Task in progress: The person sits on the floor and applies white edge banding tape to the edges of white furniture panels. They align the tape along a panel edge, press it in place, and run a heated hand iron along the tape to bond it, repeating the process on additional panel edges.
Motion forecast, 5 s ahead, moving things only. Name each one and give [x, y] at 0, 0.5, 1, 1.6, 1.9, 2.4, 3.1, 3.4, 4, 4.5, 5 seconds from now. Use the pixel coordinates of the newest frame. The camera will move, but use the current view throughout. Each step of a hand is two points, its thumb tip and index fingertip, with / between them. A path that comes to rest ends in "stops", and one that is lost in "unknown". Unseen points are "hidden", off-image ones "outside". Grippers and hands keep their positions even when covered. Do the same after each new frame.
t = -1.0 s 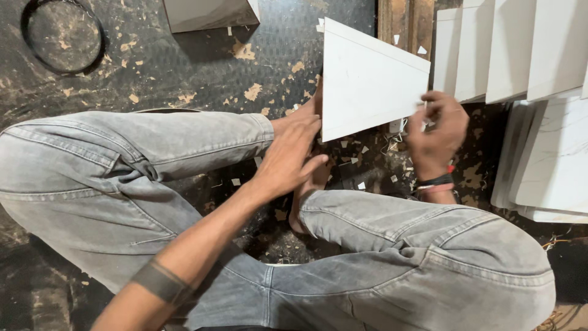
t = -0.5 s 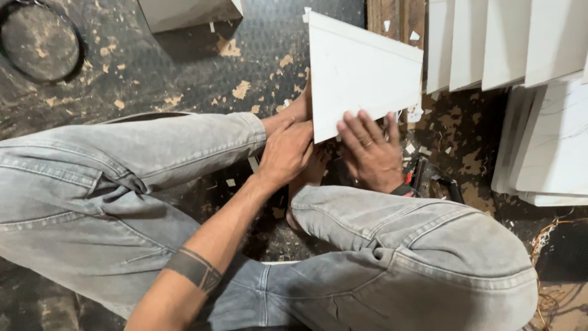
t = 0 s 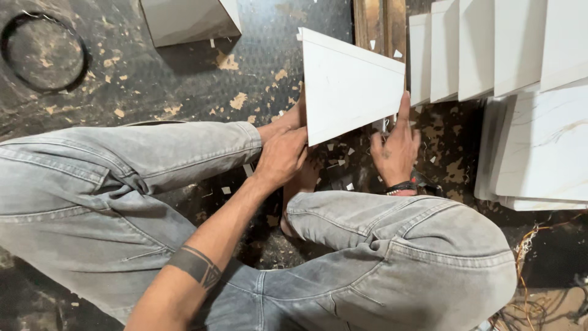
white marble-patterned trapezoid panel box: [349, 86] [357, 74] [347, 105] [355, 103] [357, 104] [356, 108] [337, 103] [354, 107] stops
white edge banding tape strip: [152, 122] [152, 122] [152, 122] [152, 122] [152, 122] [91, 148] [95, 214] [291, 76] [419, 130] [366, 117] [312, 39]
left hand: [308, 143]/[311, 134] [308, 107]/[304, 85] [306, 70]/[304, 82] [230, 118]/[226, 112] [167, 87]/[174, 88] [213, 168]/[218, 160] [200, 163]/[200, 159] [251, 89]/[255, 79] [356, 123]/[344, 103] [346, 126]/[341, 112] [302, 60]/[307, 47]
right hand: [376, 134]/[406, 98] [395, 103]/[406, 84] [396, 91]/[398, 84] [402, 90]/[402, 83] [404, 91]/[402, 85] [404, 96]/[401, 90] [392, 90]/[399, 80] [379, 112]/[395, 90] [441, 109]/[446, 100] [393, 148]/[387, 146] [406, 86]/[412, 83]

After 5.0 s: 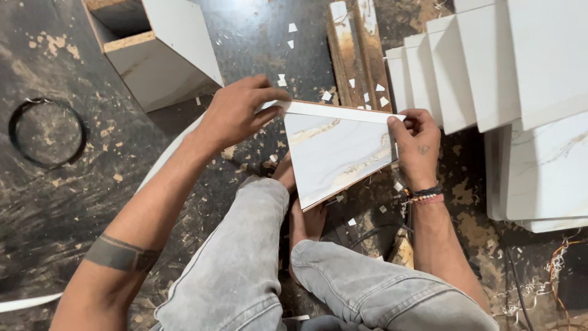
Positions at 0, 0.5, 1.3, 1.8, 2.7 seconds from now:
white edge banding tape strip: [276, 105] [204, 113] [214, 118] [199, 124] [177, 128]
black hand iron: [453, 247] [453, 247] [453, 247] [429, 232] [401, 136]
left hand: [279, 111]/[283, 98] [278, 111]/[289, 97] [358, 118]/[358, 111] [358, 119]/[362, 110] [363, 116]/[368, 105]
right hand: [391, 119]/[398, 115] [389, 118]/[389, 111] [409, 142]/[420, 127] [438, 219]/[450, 219] [428, 96]/[430, 118]

